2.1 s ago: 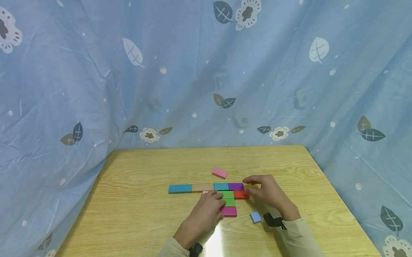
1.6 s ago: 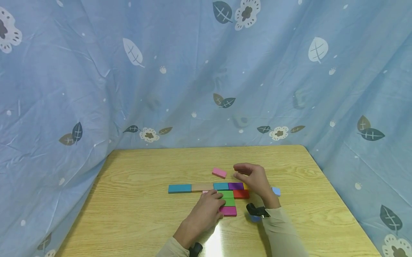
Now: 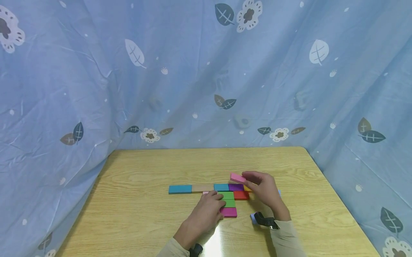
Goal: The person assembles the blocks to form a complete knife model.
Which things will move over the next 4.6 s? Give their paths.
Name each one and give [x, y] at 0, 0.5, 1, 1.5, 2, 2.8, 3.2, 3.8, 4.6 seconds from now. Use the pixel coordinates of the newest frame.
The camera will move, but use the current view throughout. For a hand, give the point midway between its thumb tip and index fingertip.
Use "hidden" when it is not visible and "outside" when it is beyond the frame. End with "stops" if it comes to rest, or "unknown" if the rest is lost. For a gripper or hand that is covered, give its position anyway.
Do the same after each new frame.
pink rectangular block: [238, 178] [264, 194] [250, 202] [244, 203] stops
right hand: [244, 180] [271, 195] [257, 202] [250, 203] [248, 203] [247, 202] [251, 198] [281, 187] [279, 191]

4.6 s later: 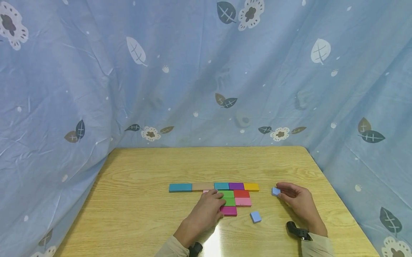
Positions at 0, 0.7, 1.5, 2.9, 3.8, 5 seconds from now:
small light blue square block: [276, 191] [259, 191] [253, 194] stops
small light blue square block: [256, 217] [256, 217] [256, 217] [256, 217] [255, 216] [250, 206]
right hand: [279, 190] [262, 191] [255, 194] [270, 202] [255, 216] [251, 207]

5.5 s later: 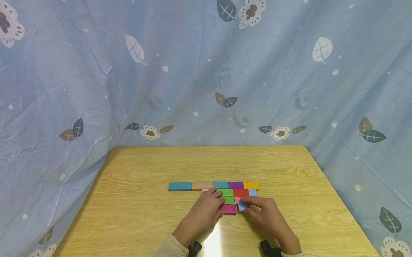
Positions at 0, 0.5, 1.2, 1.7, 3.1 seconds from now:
right hand: [244, 207] [242, 210] [241, 210] [240, 203] [238, 201]

